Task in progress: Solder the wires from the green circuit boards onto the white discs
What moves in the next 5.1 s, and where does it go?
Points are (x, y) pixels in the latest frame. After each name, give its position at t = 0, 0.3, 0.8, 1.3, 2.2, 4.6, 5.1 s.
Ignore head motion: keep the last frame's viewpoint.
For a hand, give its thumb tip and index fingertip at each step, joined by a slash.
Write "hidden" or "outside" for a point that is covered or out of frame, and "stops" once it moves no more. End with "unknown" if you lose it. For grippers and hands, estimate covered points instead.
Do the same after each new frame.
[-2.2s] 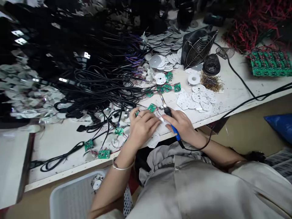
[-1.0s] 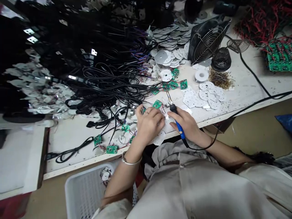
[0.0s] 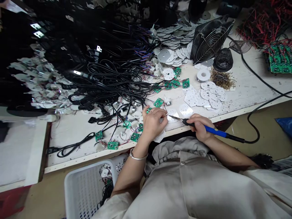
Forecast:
blue soldering iron: (203, 127) (200, 128) (199, 128) (208, 127) (202, 124) hidden (198, 122)
left hand: (165, 116)/(166, 119) (165, 116)/(166, 119) (164, 116)/(165, 119) (164, 116)/(166, 119) (165, 117)/(166, 120) (74, 118)/(75, 113) (69, 133)/(70, 131)
right hand: (196, 122)/(187, 123) (192, 123)/(183, 124) (190, 123)/(182, 123) (201, 121)/(192, 120) (192, 119)/(184, 120) unknown

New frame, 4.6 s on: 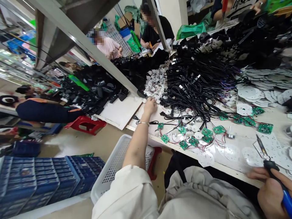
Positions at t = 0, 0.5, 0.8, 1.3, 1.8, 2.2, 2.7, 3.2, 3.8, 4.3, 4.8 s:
blue soldering iron: hidden (276, 180) (276, 180) (277, 178) (273, 176) (278, 182) (276, 182) (274, 183) (282, 182) outside (287, 191)
left hand: (155, 106)/(156, 103) (149, 113)/(149, 112) (154, 110)/(154, 112) (204, 124)/(203, 127) (249, 165)/(250, 165) (258, 172)/(253, 169) (258, 168)/(249, 166) (253, 168)/(249, 169) (226, 146)/(227, 148) (224, 146)/(225, 149) (223, 145)/(225, 149)

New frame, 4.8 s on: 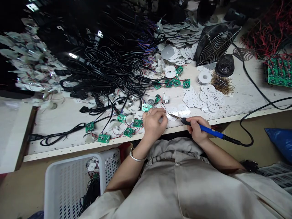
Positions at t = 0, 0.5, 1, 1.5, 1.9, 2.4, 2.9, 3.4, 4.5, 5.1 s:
blue soldering iron: (200, 127) (199, 128) (201, 126) (203, 126) (201, 126) (200, 125) (197, 116) (191, 114) (182, 122) (179, 123)
left hand: (164, 115)/(166, 118) (164, 115)/(166, 118) (164, 115)/(166, 118) (164, 116)/(165, 119) (163, 116)/(165, 119) (164, 116)/(165, 119) (164, 116)/(165, 119) (163, 117)/(165, 119) (155, 90)/(154, 91) (162, 107)/(158, 102)
right hand: (191, 120)/(185, 121) (189, 120)/(184, 121) (193, 120)/(186, 120) (195, 118)/(188, 120) (191, 118)/(186, 120) (191, 118)/(185, 120) (188, 119)/(187, 111) (184, 117)/(181, 108) (177, 121)/(174, 112) (172, 125)/(172, 114)

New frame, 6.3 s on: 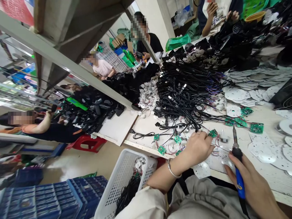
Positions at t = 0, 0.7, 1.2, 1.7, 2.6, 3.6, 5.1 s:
blue soldering iron: (238, 169) (240, 169) (237, 169) (250, 170) (250, 171) (291, 199) outside
small green circuit board with wires: hidden hidden (206, 142) (205, 139) (203, 135) stops
white disc: (227, 159) (226, 161) (224, 156) (230, 153) (229, 153) (230, 156) (230, 156)
left hand: (214, 146)/(209, 141) (218, 152)/(217, 149) (219, 156)/(220, 155) (218, 146)/(220, 145) (223, 150)/(221, 153) (219, 150)/(219, 153) (221, 150)/(221, 153)
right hand: (227, 165)/(230, 154) (227, 163)/(233, 153) (228, 164)/(230, 154) (238, 164)/(238, 154) (239, 166)/(239, 155) (269, 176)/(258, 175) (281, 175)/(265, 174)

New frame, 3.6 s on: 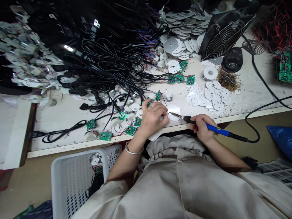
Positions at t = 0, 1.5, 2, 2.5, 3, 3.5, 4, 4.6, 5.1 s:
blue soldering iron: (206, 126) (209, 123) (207, 122) (207, 122) (207, 122) (194, 122) (189, 125) (189, 123) (186, 126)
left hand: (165, 113)/(165, 116) (166, 112)/(167, 115) (166, 111)/(167, 114) (166, 111)/(167, 114) (166, 111)/(167, 114) (167, 113)/(167, 115) (94, 105)/(100, 103) (60, 100)/(64, 100) (66, 108)/(62, 110)
right hand: (196, 117)/(191, 120) (202, 114)/(194, 117) (199, 112)/(192, 117) (199, 113)/(192, 117) (199, 112)/(192, 117) (187, 126)/(187, 117) (181, 126)/(181, 119) (181, 127)/(181, 118) (179, 129)/(178, 118)

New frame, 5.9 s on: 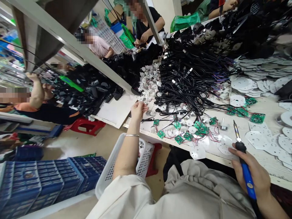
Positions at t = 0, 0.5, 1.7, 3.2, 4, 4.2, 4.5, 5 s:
blue soldering iron: (245, 164) (245, 164) (254, 163) (282, 187) (290, 189) outside outside outside
left hand: (144, 101)/(145, 103) (151, 108)/(152, 106) (221, 140)/(221, 142) (219, 139)/(219, 142) (220, 140)/(220, 143) (219, 140)/(220, 142) (220, 139)/(221, 141) (224, 137)/(227, 133)
right hand: (231, 159)/(233, 151) (232, 160)/(234, 150) (243, 160)/(245, 152) (268, 167)/(253, 164) (274, 168)/(256, 164) (286, 175)/(266, 169) outside outside

